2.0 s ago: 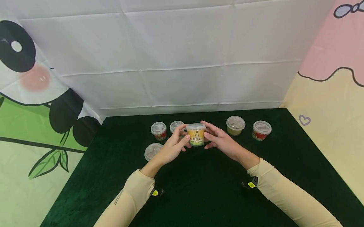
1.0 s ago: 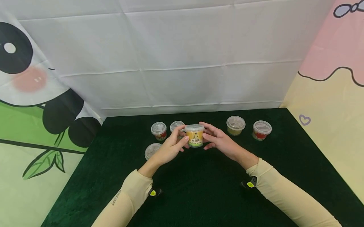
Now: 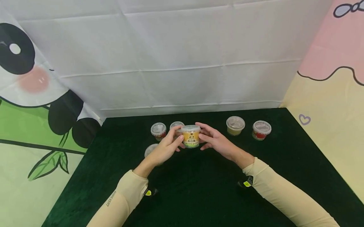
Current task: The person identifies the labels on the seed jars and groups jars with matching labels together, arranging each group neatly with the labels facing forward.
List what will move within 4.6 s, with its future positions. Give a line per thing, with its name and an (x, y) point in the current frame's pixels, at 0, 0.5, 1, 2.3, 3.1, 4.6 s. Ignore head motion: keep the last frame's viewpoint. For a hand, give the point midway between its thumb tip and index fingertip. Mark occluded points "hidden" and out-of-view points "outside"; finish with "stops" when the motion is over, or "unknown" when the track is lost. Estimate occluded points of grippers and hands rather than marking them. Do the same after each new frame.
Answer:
small seed jar with yellow and green label: (191, 136) (187, 139) (183, 142) (177, 152) (173, 154) (175, 155)
left hand: (178, 131) (175, 133) (171, 136) (168, 149) (165, 152) (179, 148)
right hand: (193, 128) (189, 131) (184, 134) (177, 146) (172, 149) (184, 141)

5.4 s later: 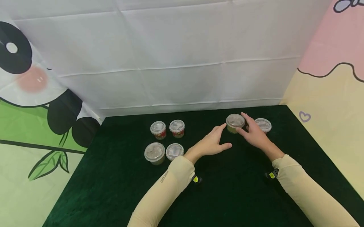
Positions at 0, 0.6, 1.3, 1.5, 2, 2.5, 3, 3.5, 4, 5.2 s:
wide seed jar with pale yellow label: (235, 124) (235, 123) (235, 123) (235, 123) (235, 123) (235, 123) (233, 121) (229, 116) (216, 118) (199, 126)
left hand: (223, 132) (226, 126) unknown
right hand: (233, 120) (235, 121) (236, 124) (236, 124) (233, 124) (234, 124) (233, 123) (229, 118) (219, 118) (204, 124)

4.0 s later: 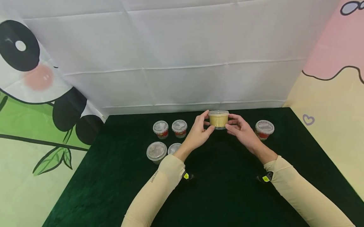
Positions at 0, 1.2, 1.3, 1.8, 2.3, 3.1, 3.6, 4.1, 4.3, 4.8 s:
wide seed jar with pale yellow label: (218, 119) (202, 127) (202, 127) (200, 127) (203, 126) (203, 127) stops
left hand: (206, 118) (189, 125) (188, 126) (188, 125) (191, 124) (192, 125) stops
right hand: (221, 119) (206, 125) stops

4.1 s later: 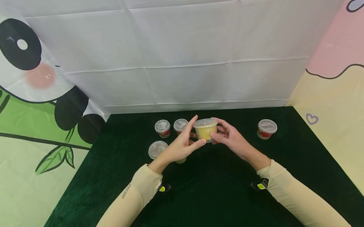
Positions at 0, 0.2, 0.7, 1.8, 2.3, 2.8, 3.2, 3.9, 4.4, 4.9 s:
wide seed jar with pale yellow label: (206, 130) (206, 130) (206, 128) (205, 130) (203, 128) (204, 129) (203, 129) (202, 130) (202, 133) (201, 139)
left hand: (196, 127) (195, 127) (196, 126) (194, 127) (191, 125) (190, 126) (189, 125) (190, 127) (190, 130) (191, 136)

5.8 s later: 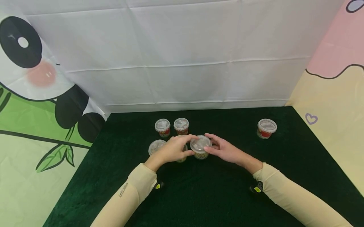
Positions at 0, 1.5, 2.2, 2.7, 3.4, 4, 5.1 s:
left hand: (191, 145) (190, 147) (189, 147) (189, 147) (213, 144) (252, 140) (261, 135)
right hand: (200, 140) (198, 144) (199, 144) (198, 144) (220, 130) (268, 120) (268, 125)

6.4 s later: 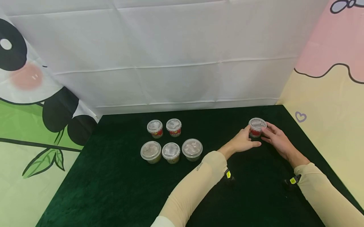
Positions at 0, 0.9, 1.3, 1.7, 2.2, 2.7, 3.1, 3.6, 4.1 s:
seed jar with red label: (257, 127) (243, 116) (229, 112) (206, 110) (192, 117) (190, 121) stops
left hand: (251, 133) (235, 123) (218, 118) (194, 111) (181, 119) (179, 122) stops
right hand: (257, 124) (243, 114) (229, 111) (209, 108) (197, 116) (194, 120) stops

